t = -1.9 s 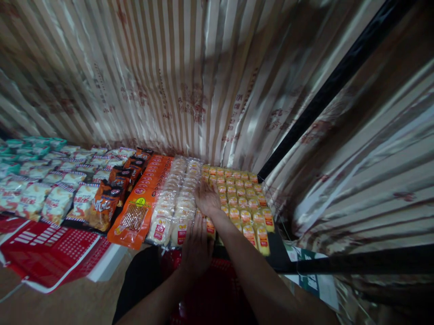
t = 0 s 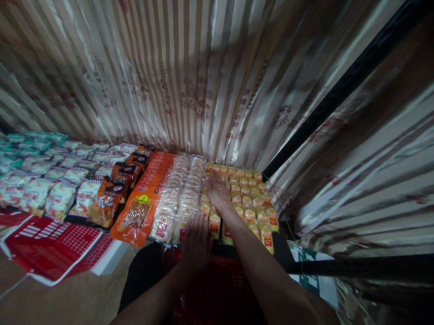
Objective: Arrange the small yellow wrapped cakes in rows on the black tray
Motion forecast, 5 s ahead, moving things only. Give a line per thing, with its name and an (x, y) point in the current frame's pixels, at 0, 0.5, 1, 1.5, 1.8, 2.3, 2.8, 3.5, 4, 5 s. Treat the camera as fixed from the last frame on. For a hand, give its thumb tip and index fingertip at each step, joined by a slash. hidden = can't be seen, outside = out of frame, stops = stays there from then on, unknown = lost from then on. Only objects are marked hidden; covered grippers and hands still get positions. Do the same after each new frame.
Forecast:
left hand: (208, 236)/(208, 219) (207, 251)/(210, 235) (206, 249)/(210, 234) (206, 244)/(209, 227) (207, 243)/(209, 226) (207, 243)/(209, 227) (208, 243)/(208, 227) (230, 263)/(232, 243) (245, 268)/(248, 249) (225, 272)/(225, 250)
right hand: (207, 180)/(211, 172) (204, 207)/(205, 196) (204, 215)/(203, 204) (202, 209)/(200, 196) (203, 210)/(199, 198) (201, 203)/(204, 191) (200, 203)/(204, 192) (268, 250)/(273, 233) unknown

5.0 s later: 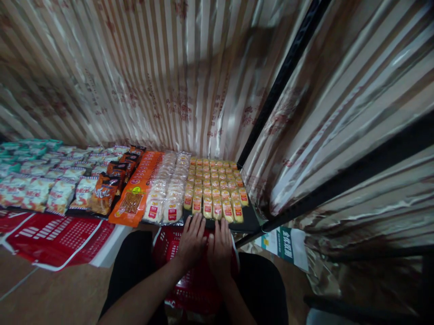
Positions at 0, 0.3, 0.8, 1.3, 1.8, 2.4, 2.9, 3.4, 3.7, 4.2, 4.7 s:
left hand: (206, 236)/(206, 220) (202, 236)/(204, 222) (196, 253)/(202, 241) (175, 260)/(178, 261) (177, 251)/(183, 238) (165, 216)/(162, 201) (161, 214)/(157, 198) (160, 215)/(157, 199) (158, 215)/(156, 198) (158, 213)/(155, 197) (152, 209)/(150, 194)
right hand: (212, 236)/(216, 221) (205, 235)/(209, 220) (204, 246)/(205, 234) (197, 276)/(193, 280) (187, 250)/(183, 241) (171, 208)/(170, 195) (167, 208)/(165, 194) (165, 208)/(165, 194) (163, 208)/(165, 193) (163, 206)/(163, 192) (152, 203)/(155, 189)

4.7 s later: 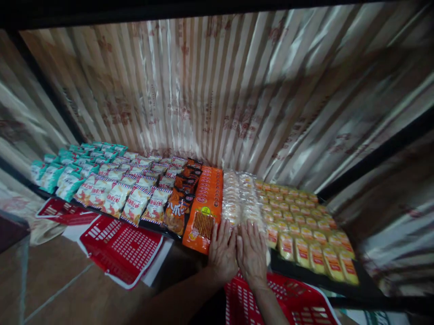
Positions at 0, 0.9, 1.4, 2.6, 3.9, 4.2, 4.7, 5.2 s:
left hand: (239, 247)/(237, 228) (248, 257)/(250, 241) (248, 257)/(250, 238) (243, 248)/(241, 230) (181, 223)/(175, 208) (179, 225)/(174, 210) (177, 227)/(175, 211) (174, 230)/(175, 214)
right hand: (239, 239)/(240, 222) (254, 254)/(258, 237) (253, 251)/(253, 235) (244, 244)/(242, 226) (185, 220)/(188, 206) (182, 218)/(189, 205) (178, 218)/(188, 208) (173, 226)/(183, 214)

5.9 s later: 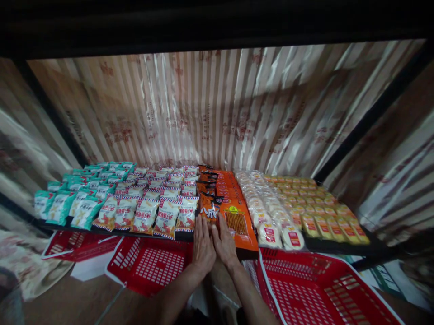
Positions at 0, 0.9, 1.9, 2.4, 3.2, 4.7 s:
orange and black snack bag: (208, 215) (211, 219) (214, 217) (212, 220) (212, 221) (209, 226)
left hand: (209, 236)/(204, 220) (213, 232)/(205, 218) (213, 212)/(204, 200) (208, 195)/(198, 188) (206, 193)/(199, 187) (192, 233)/(193, 217)
right hand: (214, 226)/(218, 215) (217, 218)/(222, 210) (221, 207)/(222, 200) (220, 203)/(222, 196) (217, 201)/(219, 196) (186, 197)/(183, 189)

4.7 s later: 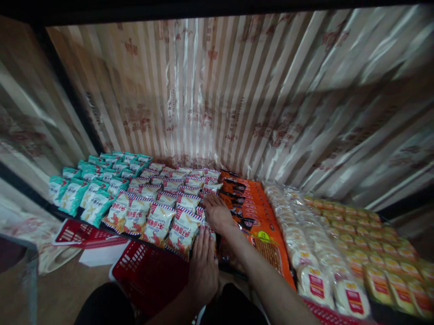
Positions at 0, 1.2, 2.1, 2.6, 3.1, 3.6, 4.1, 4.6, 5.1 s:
white snack bag with striped edges: (183, 233) (183, 233) (183, 233) (187, 226) (191, 227) (191, 228) (191, 228) (190, 227) (185, 229)
left hand: (212, 258)/(214, 239) (223, 252)/(218, 232) (223, 252)/(218, 231) (190, 244)/(182, 229) (192, 246)/(186, 232) (191, 240)/(185, 224) (191, 238)/(185, 223) (194, 246)/(187, 230) (172, 249)/(164, 233)
right hand: (208, 210)/(203, 198) (205, 200)/(202, 192) (204, 194)/(201, 188) (183, 192)/(180, 187) (185, 193)/(182, 191) (184, 184)/(184, 184) (185, 184)/(185, 187) (188, 192)/(185, 189) (189, 249)/(194, 229)

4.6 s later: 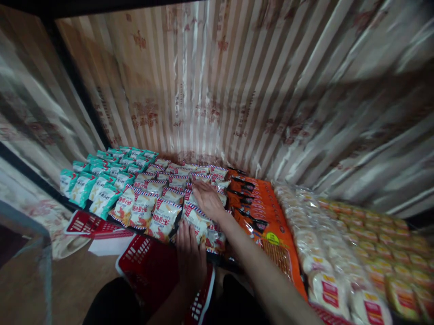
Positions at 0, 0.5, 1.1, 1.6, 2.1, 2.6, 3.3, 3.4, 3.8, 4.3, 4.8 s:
left hand: (199, 244)/(193, 227) (177, 245)/(169, 230) (168, 229)/(162, 214) (166, 230)/(160, 213) (167, 228)/(164, 213) (169, 228)/(162, 211) (169, 226)/(163, 210) (168, 228)/(164, 211) (151, 225)/(143, 210) (146, 223)/(139, 209) (139, 221)/(131, 206)
right hand: (194, 189)/(190, 186) (194, 247)/(200, 227) (187, 236)/(197, 221) (185, 232)/(192, 218) (186, 235)/(192, 221) (184, 236)/(191, 223) (182, 235)/(191, 221) (181, 236)/(190, 222) (172, 245)/(178, 229) (160, 236)/(161, 219) (155, 233)/(154, 217)

